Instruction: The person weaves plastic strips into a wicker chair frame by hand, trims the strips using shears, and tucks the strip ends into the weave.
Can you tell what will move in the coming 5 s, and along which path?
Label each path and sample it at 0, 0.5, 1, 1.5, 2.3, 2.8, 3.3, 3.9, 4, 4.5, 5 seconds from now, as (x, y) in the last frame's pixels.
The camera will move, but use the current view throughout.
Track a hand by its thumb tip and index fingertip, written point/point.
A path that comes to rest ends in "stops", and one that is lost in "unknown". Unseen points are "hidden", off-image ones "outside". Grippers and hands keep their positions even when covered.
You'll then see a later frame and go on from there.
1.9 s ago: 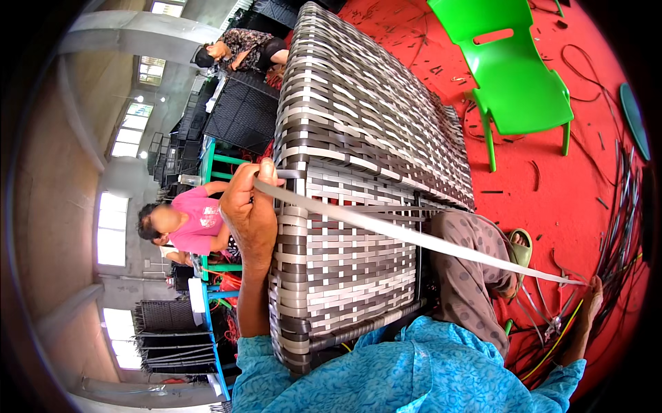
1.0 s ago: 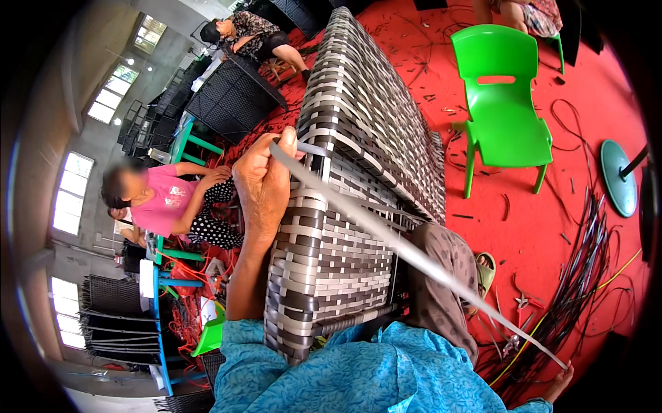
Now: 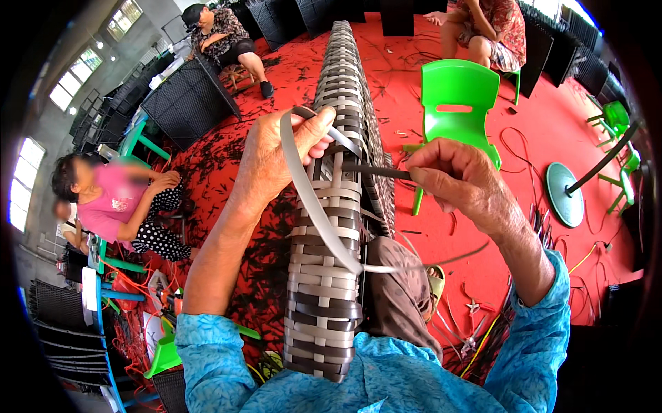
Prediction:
woven grey and brown wicker chair frame: (339, 186) (340, 188) (340, 188) (340, 188) (361, 192) (349, 196) (369, 195) (371, 197) (363, 195) (371, 198) (373, 198)
long grey plastic weaving strip: (346, 258) (352, 274) (369, 274) (388, 249) (339, 144) (458, 177) (321, 163) (284, 146) (299, 153) (337, 179) (372, 167)
left hand: (329, 110)/(326, 133) (329, 127)/(326, 137) (341, 137)/(337, 135) (371, 140)/(359, 142) (122, 140)/(121, 139) (303, 184)/(312, 145) (215, 185)/(214, 145) (203, 141)/(211, 125) (227, 143)/(235, 121) (320, 183)/(328, 169) (305, 150)/(308, 150)
right hand: (420, 175)/(417, 176) (399, 169)/(396, 163) (391, 166)/(388, 165) (381, 162)/(374, 146) (381, 146)/(377, 140) (379, 142)/(378, 137) (395, 133)/(396, 130) (383, 148)/(381, 138) (382, 150)/(375, 139) (396, 149)/(388, 137) (392, 161)/(386, 150)

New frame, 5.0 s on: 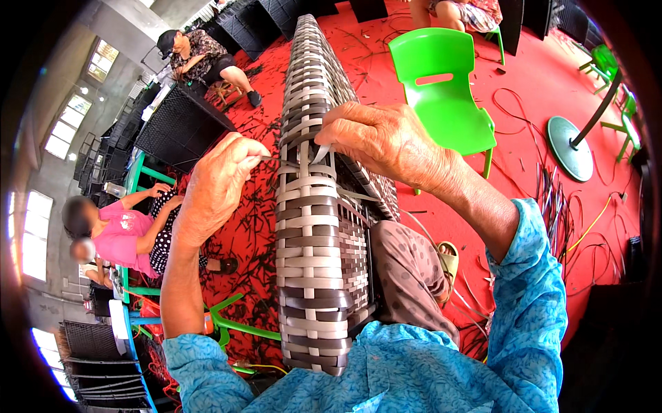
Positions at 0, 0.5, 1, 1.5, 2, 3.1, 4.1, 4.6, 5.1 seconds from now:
woven grey and brown wicker chair frame: (325, 186) (326, 187) (332, 186) (334, 184) (335, 187) (339, 184) (344, 181) (345, 175) (337, 177)
long grey plastic weaving strip: (321, 155) (270, 157) (277, 151) (287, 154) (290, 159) (250, 188) (249, 224) (241, 176) (267, 149)
left hand: (254, 154)/(259, 153) (260, 148)/(264, 157) (268, 150)/(272, 144) (278, 150)/(275, 157) (289, 167)/(287, 154) (282, 141)/(273, 146) (284, 142)/(277, 149) (238, 132)/(242, 140) (254, 124)/(254, 142)
right hand: (341, 144)/(331, 135) (351, 142)/(332, 134) (344, 150)/(342, 137) (347, 155)/(325, 134) (336, 150)/(324, 131) (329, 138)/(319, 130) (338, 126)/(330, 124) (349, 118)/(343, 115) (346, 132)/(323, 159)

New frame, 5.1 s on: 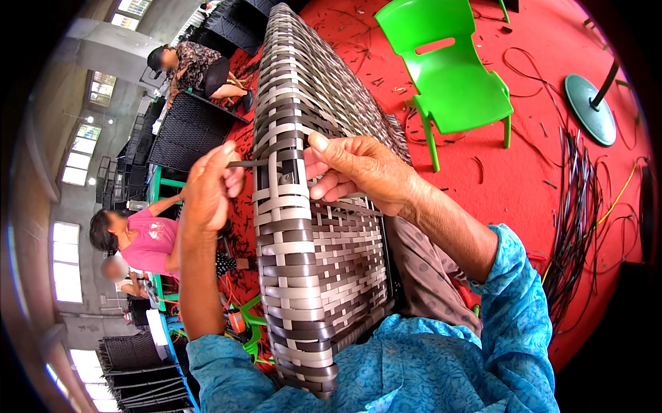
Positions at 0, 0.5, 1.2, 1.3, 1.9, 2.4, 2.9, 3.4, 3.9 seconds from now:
woven grey and brown wicker chair frame: (316, 186) (332, 172) (387, 155) (381, 152) (381, 145) (361, 150) (379, 146) (371, 147) (376, 145)
long grey plastic weaving strip: (246, 163) (298, 145) (342, 138) (336, 142) (356, 133) (359, 149) (359, 152) (364, 149) (372, 141)
left hand: (228, 142)/(233, 159) (264, 129)/(297, 135) (314, 126)/(336, 147) (311, 131)/(334, 152) (329, 128)/(353, 146) (335, 145)/(345, 163) (337, 153)/(338, 162) (341, 150)/(343, 160) (350, 145)/(363, 159)
right hand: (315, 135)/(303, 166) (333, 101)/(323, 147) (396, 103)/(384, 127) (415, 107)/(398, 125) (410, 143)/(401, 108) (360, 362)/(353, 312) unknown

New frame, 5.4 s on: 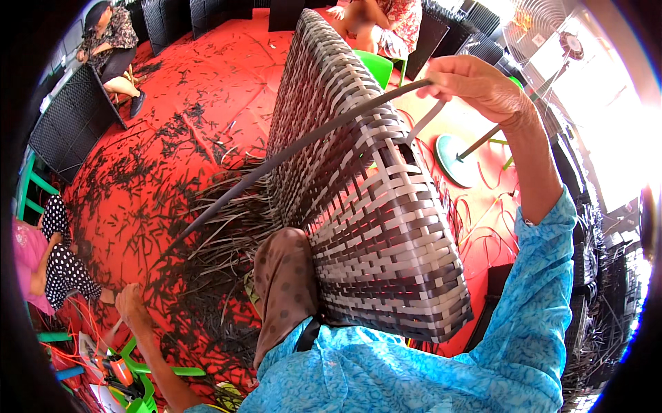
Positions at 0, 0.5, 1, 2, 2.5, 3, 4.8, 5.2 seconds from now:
woven grey and brown wicker chair frame: (336, 181) (336, 181) (336, 181) (336, 181) (336, 181) (336, 181) (344, 192) (345, 188)
long grey plastic weaving strip: (290, 151) (153, 173) (350, 139) (386, 174) (375, 184) (399, 209) (336, 113) (355, 130)
left hand: (135, 288)/(133, 284) (112, 264)/(124, 279) (298, 162)/(280, 164) (401, 268)/(381, 263) (342, 282)/(337, 273) (354, 279)/(352, 257) (256, 110)/(245, 122) (358, 168)/(365, 163)
right hand: (433, 76)/(434, 93) (464, 56)/(460, 46) (425, 133)/(412, 112) (465, 251)/(457, 216) (525, 145)/(523, 141) (501, 170)/(502, 172) (417, 153)/(428, 155) (409, 144)/(425, 149)

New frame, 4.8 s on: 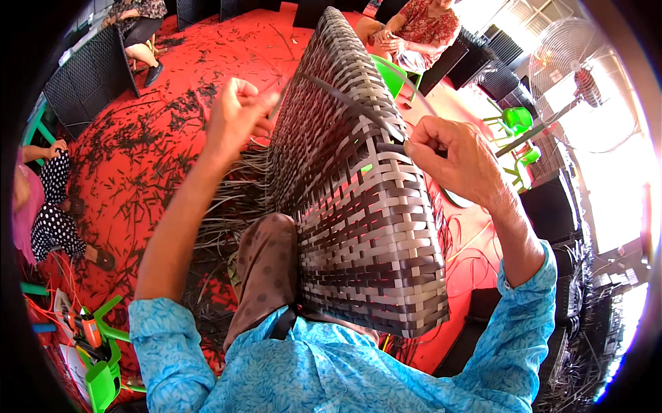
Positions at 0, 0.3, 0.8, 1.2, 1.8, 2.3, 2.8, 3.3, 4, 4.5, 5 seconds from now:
woven grey and brown wicker chair frame: (341, 181) (339, 176) (336, 180) (326, 180) (319, 188) (325, 187) (321, 192) (321, 192) (322, 196) stops
long grey plastic weaving strip: (346, 100) (361, 120) (359, 115) (341, 130) (330, 130) (339, 131) (337, 139) (336, 141) (322, 149) (323, 161) (331, 157)
left hand: (273, 88)/(260, 98) (358, 155)/(366, 153) (362, 144)/(363, 152) (324, 146)/(322, 149) (321, 151)/(339, 152) (356, 172)/(367, 181) (358, 168)/(371, 169) (353, 163)/(359, 167) (324, 178)/(326, 182) (336, 182)/(349, 188) (342, 188)/(351, 188)
right hand: (416, 147)/(426, 152) (409, 138)/(424, 146) (397, 144)/(405, 140) (378, 138)/(376, 132) (356, 145)/(371, 145) (372, 150)/(384, 140) (372, 151)/(388, 143) (367, 150)/(371, 140) (347, 163)/(350, 158) (344, 167)/(347, 162) (354, 170)/(353, 164)

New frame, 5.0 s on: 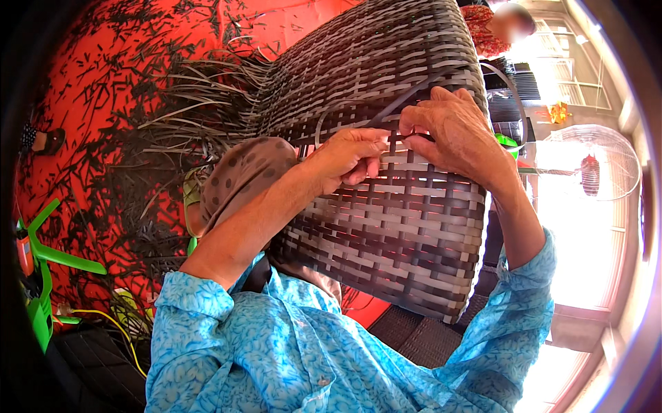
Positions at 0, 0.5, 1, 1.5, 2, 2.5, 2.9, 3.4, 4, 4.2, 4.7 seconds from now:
long grey plastic weaving strip: (391, 107) (390, 109) (385, 110) (388, 112) (374, 103) (363, 111) (371, 122) (361, 118) (349, 112) stops
left hand: (382, 142)/(391, 147) (383, 140)/(393, 139) (379, 140)/(390, 136) (390, 138)/(396, 137) (367, 133)/(362, 139) (357, 132)/(361, 139) (363, 151)/(374, 146) (366, 144)/(374, 148) (337, 140)/(337, 145) (335, 137)/(338, 141) (350, 152)/(356, 155)
right hand: (418, 134)/(420, 129) (418, 135)/(422, 129) (419, 132)/(425, 128) (414, 135)/(417, 132) (404, 132)/(403, 125) (384, 129)/(391, 130) (392, 138)/(401, 137) (384, 139)/(390, 138) (373, 141)/(374, 136) (368, 146)/(374, 147) (366, 145)/(379, 150)

